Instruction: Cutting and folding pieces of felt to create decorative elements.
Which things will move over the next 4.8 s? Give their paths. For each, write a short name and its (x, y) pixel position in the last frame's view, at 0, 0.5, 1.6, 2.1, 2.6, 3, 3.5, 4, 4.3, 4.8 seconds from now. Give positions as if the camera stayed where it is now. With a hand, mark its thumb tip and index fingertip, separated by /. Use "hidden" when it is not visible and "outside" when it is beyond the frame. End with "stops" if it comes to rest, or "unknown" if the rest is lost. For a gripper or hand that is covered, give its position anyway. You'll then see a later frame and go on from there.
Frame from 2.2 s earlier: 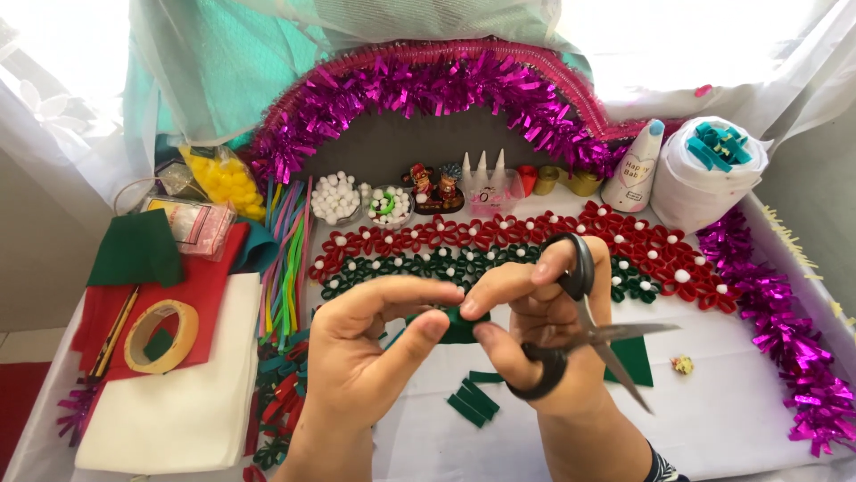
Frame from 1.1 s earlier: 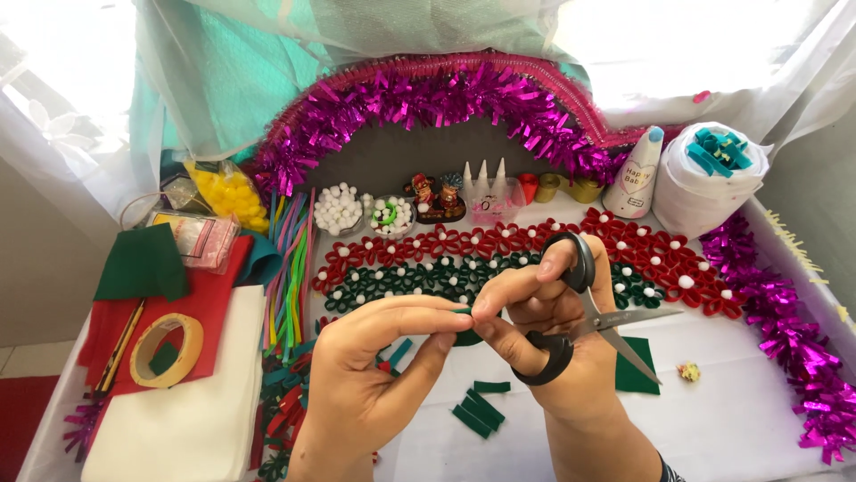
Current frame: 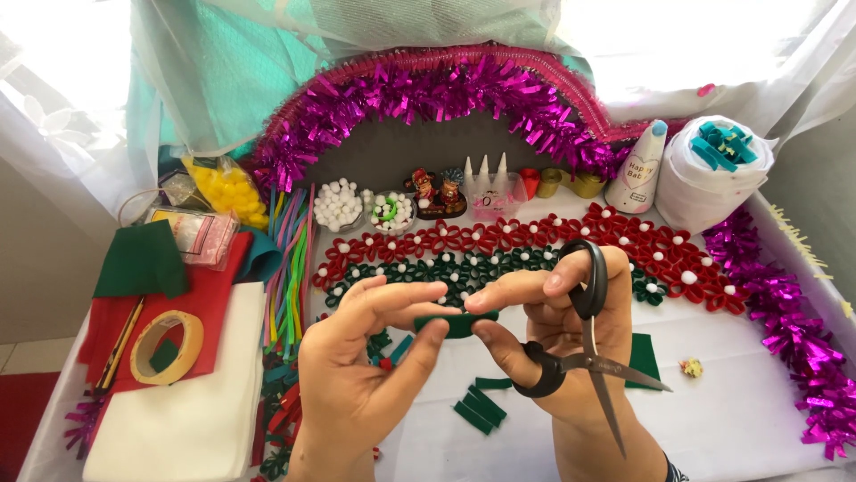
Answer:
black-handled scissors: (584, 357) (576, 382) (609, 353) (576, 332) (576, 346) (589, 340) (580, 340) (605, 328) (610, 336) (633, 366)
folded green felt piece: (457, 324) (473, 330) (473, 335) (453, 333) (454, 336) (456, 327) (460, 322) (476, 352) (486, 338) (499, 338)
left hand: (441, 323)/(436, 289) (431, 329)/(449, 333) (462, 337)/(460, 330) (461, 344)/(400, 316) (441, 343)/(424, 364) (450, 345)/(482, 334) (461, 333)/(472, 330) (462, 376)/(494, 360) (469, 357)/(403, 355) (483, 355)/(444, 353)
right hand: (485, 332)/(553, 292) (472, 359)/(549, 307) (485, 351)/(562, 297) (471, 348)/(533, 294) (461, 362)/(526, 306) (474, 350)/(538, 297) (463, 356)/(528, 295) (496, 355)/(545, 287) (481, 356)/(554, 291) (502, 347)/(586, 304)

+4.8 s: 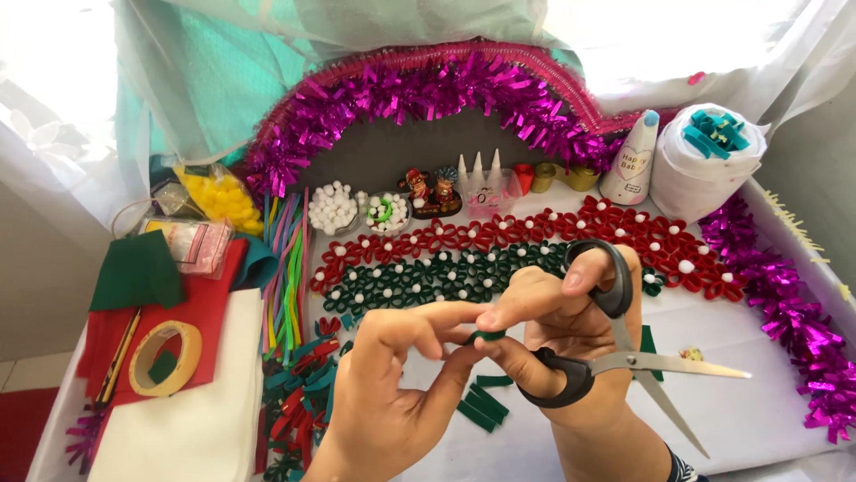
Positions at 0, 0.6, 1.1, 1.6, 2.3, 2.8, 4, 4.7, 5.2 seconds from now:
black-handled scissors: (619, 357) (611, 285) (580, 373) (464, 426) (451, 418) (454, 412) (468, 399) (449, 404) (460, 410)
folded green felt piece: (487, 335) (475, 319) (440, 306) (369, 293) (373, 305) (387, 313) (430, 331) (383, 336) (411, 349)
left hand: (472, 352)/(432, 352) (480, 348)/(487, 335) (451, 340)/(449, 311) (377, 326)/(358, 277) (370, 337)/(371, 291) (393, 339)/(383, 306) (440, 361)/(419, 325) (378, 349)/(365, 333) (413, 362)/(400, 347)
right hand: (491, 344)/(571, 297) (507, 314)/(552, 264) (460, 347)/(546, 306) outside/(447, 454) (456, 475)/(449, 453) (456, 476)/(449, 453) (476, 472)/(477, 432) (450, 476)/(478, 435) outside/(446, 408)

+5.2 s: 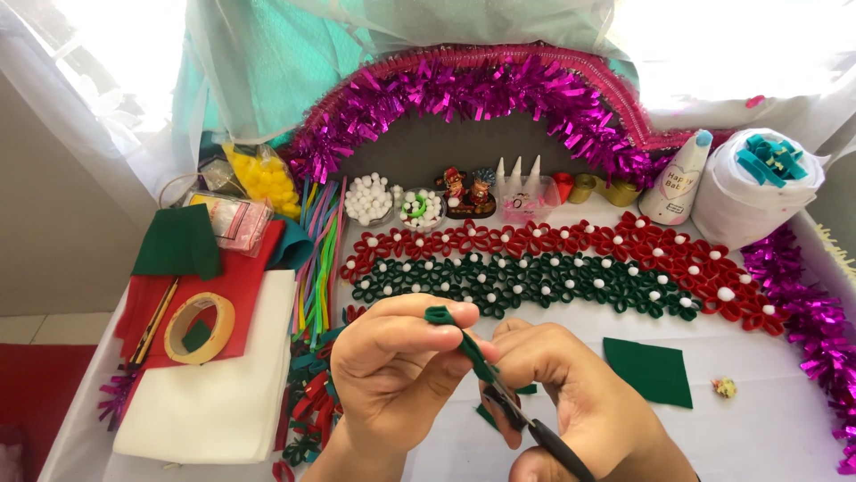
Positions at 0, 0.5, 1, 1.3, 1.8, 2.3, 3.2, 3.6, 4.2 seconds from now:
black-handled scissors: (515, 408) (525, 411) (535, 404) (542, 401) (546, 394) (632, 358) (577, 450) (629, 373) (606, 415)
folded green felt piece: (464, 343) (482, 348) (502, 343) (514, 348) (513, 346) (529, 327) (498, 334) (494, 330) (498, 312)
left hand: (464, 356)/(455, 340) (483, 366)/(468, 340) (501, 359)/(487, 336) (511, 368)/(510, 355) (513, 369)/(520, 364) (504, 342)/(491, 324) (481, 335)/(469, 327) (475, 330)/(429, 325) (495, 330)/(483, 304)
right hand: outside/(496, 405) (536, 478)/(523, 437) (544, 471)/(526, 431) (556, 472)/(526, 431) (557, 469)/(543, 429) (529, 350)/(607, 304) (512, 368)/(569, 384) (517, 357)/(589, 314) (520, 349)/(599, 332)

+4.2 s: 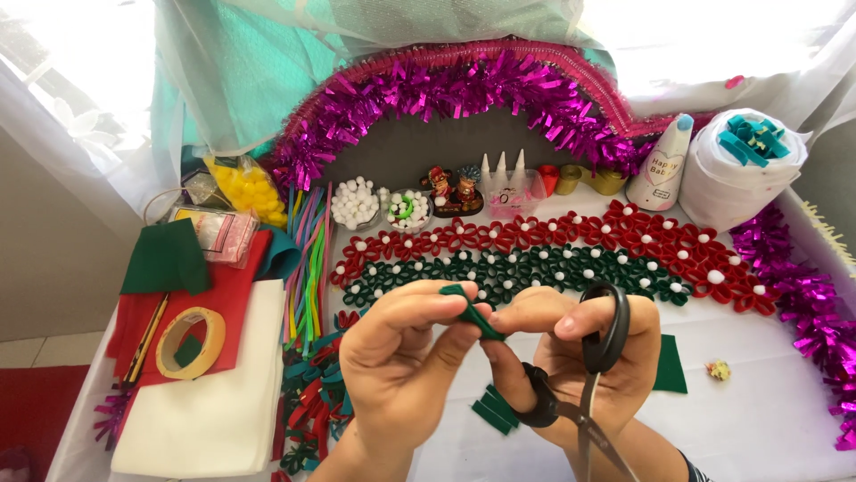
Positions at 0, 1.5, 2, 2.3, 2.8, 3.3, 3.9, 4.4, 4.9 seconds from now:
black-handled scissors: (582, 414) (636, 338) (725, 313) (806, 333) (593, 422) (615, 355) (587, 344) (600, 333) (611, 335)
folded green felt piece: (472, 313) (492, 299) (566, 263) (645, 256) (468, 304) (473, 307) (465, 312) (468, 312) (480, 325)
narrow green felt strip: hidden (486, 320) (467, 309) (496, 363) (502, 393) hidden hidden hidden hidden
left hand: (471, 332)/(456, 307) (466, 309)/(425, 235) (450, 296)/(435, 276) (471, 346)/(509, 336) (485, 332)/(465, 264) (477, 316)/(473, 261) (464, 317)/(454, 283) (459, 325)/(497, 334) (469, 324)/(475, 290)
right hand: (496, 350)/(573, 329) (541, 303)/(613, 286) (609, 284)/(676, 265) (676, 276)/(764, 272) (519, 336)/(603, 333) (503, 340)/(584, 291) (483, 348)/(553, 294) (495, 335)/(558, 296) (505, 338)/(562, 296)

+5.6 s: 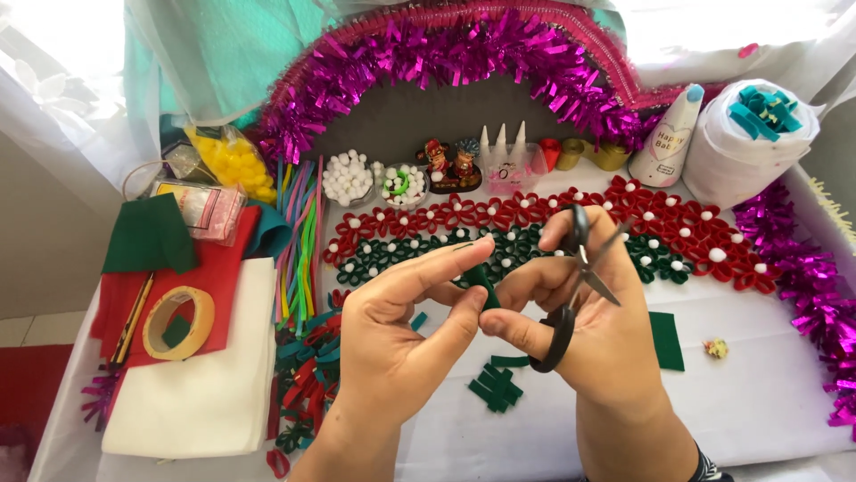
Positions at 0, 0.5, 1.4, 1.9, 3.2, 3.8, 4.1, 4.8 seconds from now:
black-handled scissors: (580, 274) (590, 285) (478, 384) (488, 383) (515, 387) (523, 383) (623, 388) (547, 354)
folded green felt piece: (480, 283) (480, 283) (404, 264) (432, 283) (478, 327) (490, 331) (472, 300) (486, 372)
left hand: (480, 293)/(483, 247) (484, 293)/(480, 255) (400, 290)/(381, 224) (438, 317)/(418, 252) (479, 347)/(469, 315) (493, 356)/(487, 334) (482, 331)/(473, 273) (482, 383)/(485, 350)
right hand: (492, 322)/(548, 253) (496, 321)/(560, 260) (483, 470)/(454, 428) (492, 463)/(464, 427) (527, 461)/(503, 420) (529, 461)/(515, 412) (569, 450)/(634, 383) (558, 372)/(575, 371)

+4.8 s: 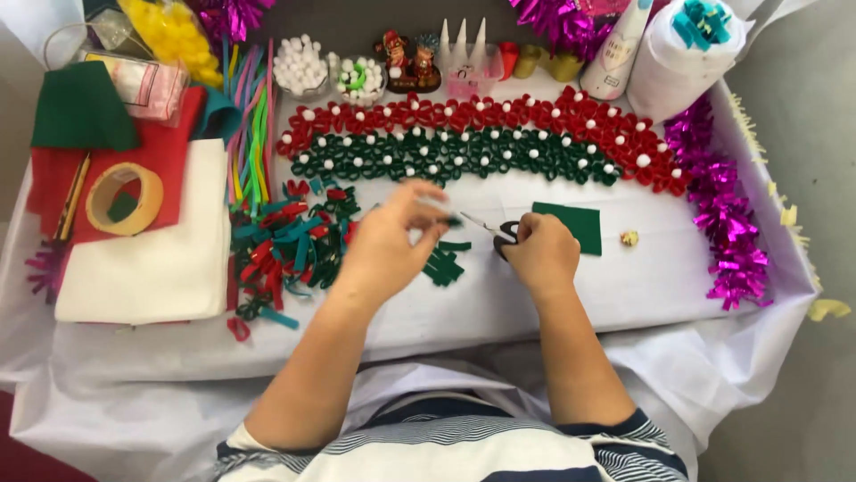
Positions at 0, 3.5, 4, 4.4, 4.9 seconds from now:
left hand: (443, 232)/(446, 203) outside (298, 481)/(318, 473) (316, 397)/(333, 391) (373, 426)/(394, 395)
right hand: (508, 252)/(523, 249) (710, 419)/(719, 404) (520, 411)/(497, 390) (548, 370)/(528, 347) (481, 407)/(461, 380)

